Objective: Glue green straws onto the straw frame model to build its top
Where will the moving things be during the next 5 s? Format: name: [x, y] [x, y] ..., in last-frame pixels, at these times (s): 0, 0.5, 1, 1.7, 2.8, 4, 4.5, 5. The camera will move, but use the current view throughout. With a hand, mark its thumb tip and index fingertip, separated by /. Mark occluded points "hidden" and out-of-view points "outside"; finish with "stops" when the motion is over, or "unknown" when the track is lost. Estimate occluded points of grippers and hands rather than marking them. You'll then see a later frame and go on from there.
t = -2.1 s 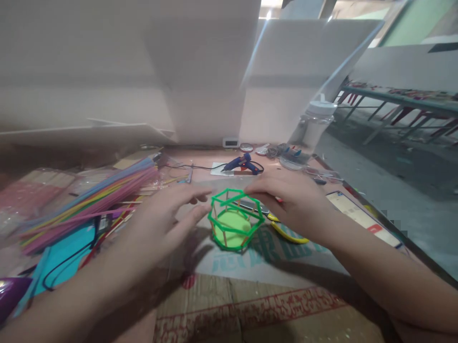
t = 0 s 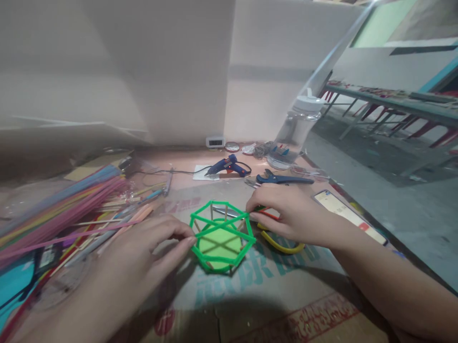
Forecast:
short green straw: [222, 225] [221, 227] [235, 234] [274, 253] [240, 204] [222, 188] [151, 175] [146, 210]
scissors with red and yellow handles: [260, 223] [260, 223] [260, 223] hidden hidden [272, 230] [278, 223] [274, 225]
left hand: [197, 237]/[195, 245] [194, 238]/[193, 246] [246, 235]/[254, 226] [273, 265]/[287, 252] [226, 215]/[217, 217] [234, 210]/[222, 214] [154, 177]/[159, 161] [165, 204]/[179, 204]
right hand: [252, 215]/[250, 216] [253, 218]/[253, 221] [261, 217]/[261, 221] [293, 239]/[296, 264] unknown

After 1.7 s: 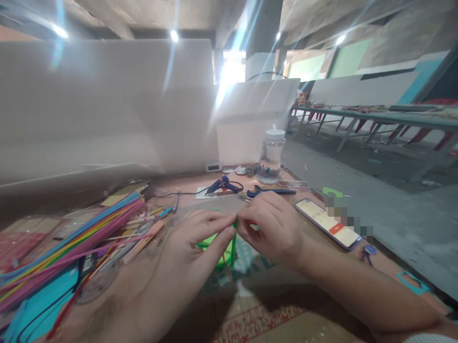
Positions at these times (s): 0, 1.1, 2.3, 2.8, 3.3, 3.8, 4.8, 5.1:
short green straw: [235, 227] [214, 202] [206, 195] [166, 192] [162, 215] [206, 210] [184, 201] [179, 199]
scissors with red and yellow handles: hidden hidden [239, 216] [262, 225] [259, 228] stops
left hand: [230, 228]/[240, 223] [206, 204]/[203, 209] [212, 204]/[208, 210] [168, 191]/[171, 183] [175, 209]/[183, 211] [202, 210]/[214, 205] unknown

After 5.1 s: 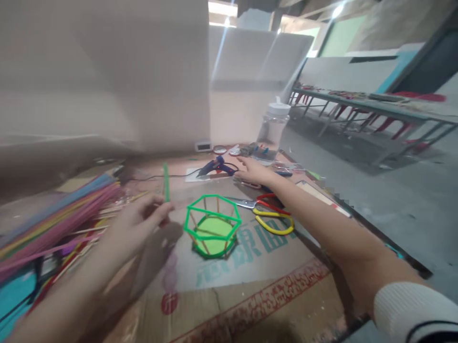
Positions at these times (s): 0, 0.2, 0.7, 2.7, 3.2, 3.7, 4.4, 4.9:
short green straw: [167, 184] [171, 188] [182, 194] stops
blue hot glue gun: [216, 166] [214, 166] [236, 152] [218, 194] [219, 193] [221, 193] [224, 193] [233, 181]
left hand: [175, 207]/[168, 212] [186, 205]/[178, 212] [193, 210]/[189, 218] stops
right hand: [234, 175]/[234, 158] [223, 174]/[222, 165] [230, 166]/[233, 170] [212, 216]/[221, 208] [212, 214]/[222, 207] unknown

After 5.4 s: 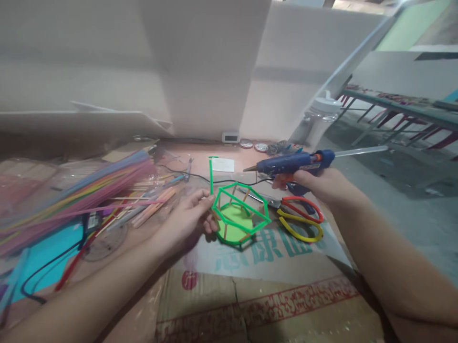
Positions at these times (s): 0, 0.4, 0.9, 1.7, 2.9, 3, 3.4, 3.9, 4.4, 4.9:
short green straw: [211, 177] [191, 155] [215, 185] [243, 197] [228, 200] stops
blue hot glue gun: [292, 164] [283, 142] [237, 153] stops
left hand: [221, 198]/[214, 203] [199, 177]/[193, 181] [195, 184]/[194, 187] [219, 199]/[221, 200] [199, 199]/[207, 201] [197, 200]/[208, 203] [196, 200]/[208, 202] [198, 207]/[210, 209] [204, 198]/[209, 196] [215, 204]/[209, 217]
right hand: [289, 174]/[278, 184] [273, 151]/[267, 157] [233, 161]/[239, 164] [271, 189]/[263, 182] [246, 195]/[244, 197] [247, 195]/[244, 197] [246, 197]/[244, 198] [246, 198]/[243, 199] [251, 199]/[241, 200] [249, 201]/[241, 202]

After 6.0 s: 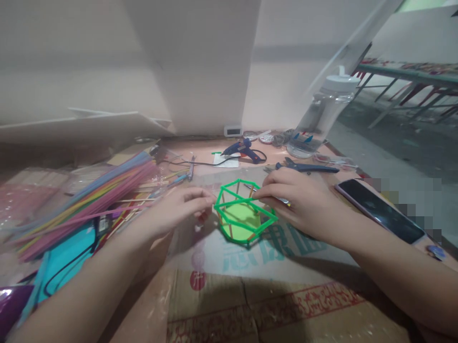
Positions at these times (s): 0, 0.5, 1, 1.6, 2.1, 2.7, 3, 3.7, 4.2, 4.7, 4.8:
short green straw: [234, 202] [235, 203] [236, 202] [240, 202] [243, 201] [243, 202] [240, 201] [240, 201] [245, 202] stops
left hand: [216, 201]/[214, 210] [220, 209]/[217, 214] [221, 210]/[218, 215] [210, 194]/[209, 198] [222, 215]/[222, 219] [223, 207]/[221, 218] [223, 207]/[221, 217] [222, 211]/[222, 219] [224, 207]/[220, 222] stops
right hand: [263, 196]/[254, 201] [262, 197]/[254, 201] [266, 194]/[259, 201] [267, 195]/[261, 194] [266, 196]/[264, 194] [267, 202]/[265, 204] [263, 204]/[253, 205] [268, 201]/[259, 202] [277, 199]/[276, 202] [286, 188]/[283, 193] [285, 189]/[282, 194]

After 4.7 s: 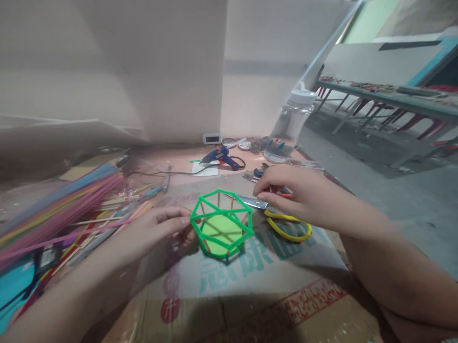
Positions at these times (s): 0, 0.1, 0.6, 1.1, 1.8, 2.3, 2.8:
short green straw: [220, 213] [220, 214] [220, 213] [232, 211] [239, 215] [227, 212] [227, 205]
left hand: [196, 221]/[193, 238] [196, 221]/[191, 239] [196, 220]/[193, 235] [226, 213]/[231, 210] [238, 211]/[242, 218] [214, 211]/[210, 208] [212, 213]/[226, 207]
right hand: [258, 196]/[256, 201] [257, 197]/[255, 202] [251, 207]/[251, 210] [256, 209]/[255, 212] [254, 209]/[252, 213] [252, 178]/[252, 173] [228, 171]/[226, 160]

